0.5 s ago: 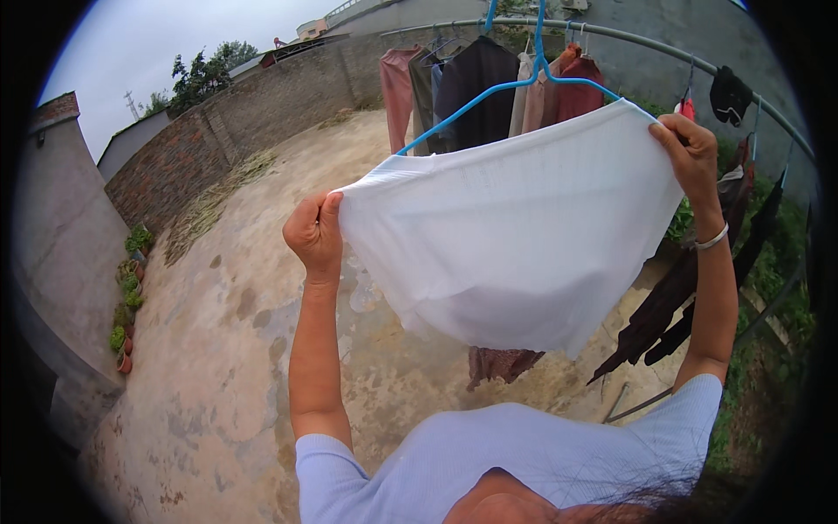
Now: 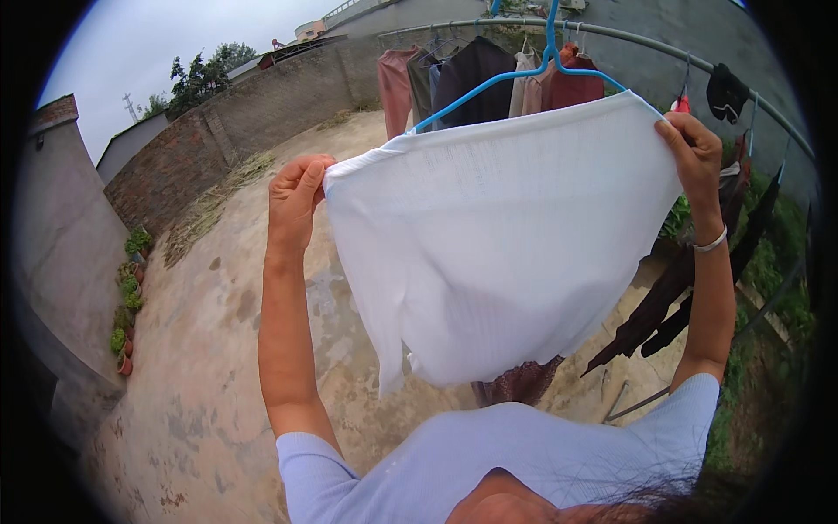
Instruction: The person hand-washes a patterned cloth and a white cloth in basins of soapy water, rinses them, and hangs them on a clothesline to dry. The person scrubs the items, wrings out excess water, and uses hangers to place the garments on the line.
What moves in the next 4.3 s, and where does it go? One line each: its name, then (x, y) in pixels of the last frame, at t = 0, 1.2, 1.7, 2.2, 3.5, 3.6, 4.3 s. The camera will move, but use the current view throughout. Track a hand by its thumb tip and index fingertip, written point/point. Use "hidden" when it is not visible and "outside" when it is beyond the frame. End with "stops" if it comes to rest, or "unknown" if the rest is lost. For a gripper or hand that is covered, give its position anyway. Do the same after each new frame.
white shirt: (495, 236) (522, 214) (499, 182) (532, 192) (572, 183) (579, 186) (667, 198)
blue plastic hanger: (549, 63) (439, 51) (422, 13) (371, 37) (521, 50) (528, 52) (638, 68)
brown patterned cloth: (519, 381) (532, 343) (538, 343) (527, 339) (556, 319) (557, 322) (598, 324)
left hand: (311, 165)/(324, 165) (424, 95)/(392, 88) (415, 33)/(392, 49) (350, 54)/(333, 70) (502, 57)/(481, 63) (513, 60)/(491, 66) (624, 78)/(614, 73)
right hand: (661, 124)/(661, 124) (596, 98)/(600, 110) (599, 218)/(589, 199) (607, 213)/(612, 218) (680, 179)/(689, 161) (681, 170)/(690, 150) (714, 151)/(698, 155)

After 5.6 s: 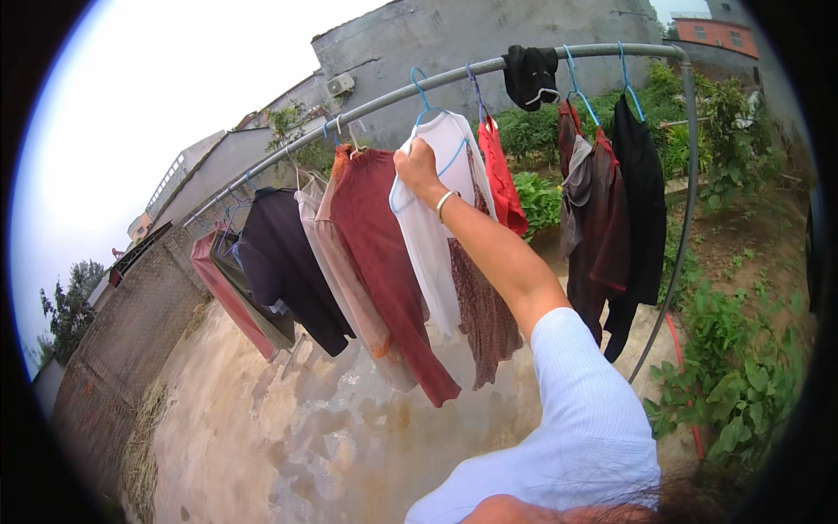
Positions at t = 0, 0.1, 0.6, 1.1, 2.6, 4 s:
white shirt: (435, 216) (436, 223) (441, 247) (457, 241) (457, 241) (496, 267)
blue plastic hanger: (427, 107) (426, 116) (424, 122) (418, 133) stops
left hand: (292, 512)/(305, 513) (297, 515)/(311, 517) outside (358, 496)/(369, 501) outside outside
right hand: (400, 150)/(407, 154) (401, 160)/(408, 164) (398, 194)/(415, 179) (535, 440)/(539, 433) (493, 338)/(491, 333) (528, 282)/(531, 282)

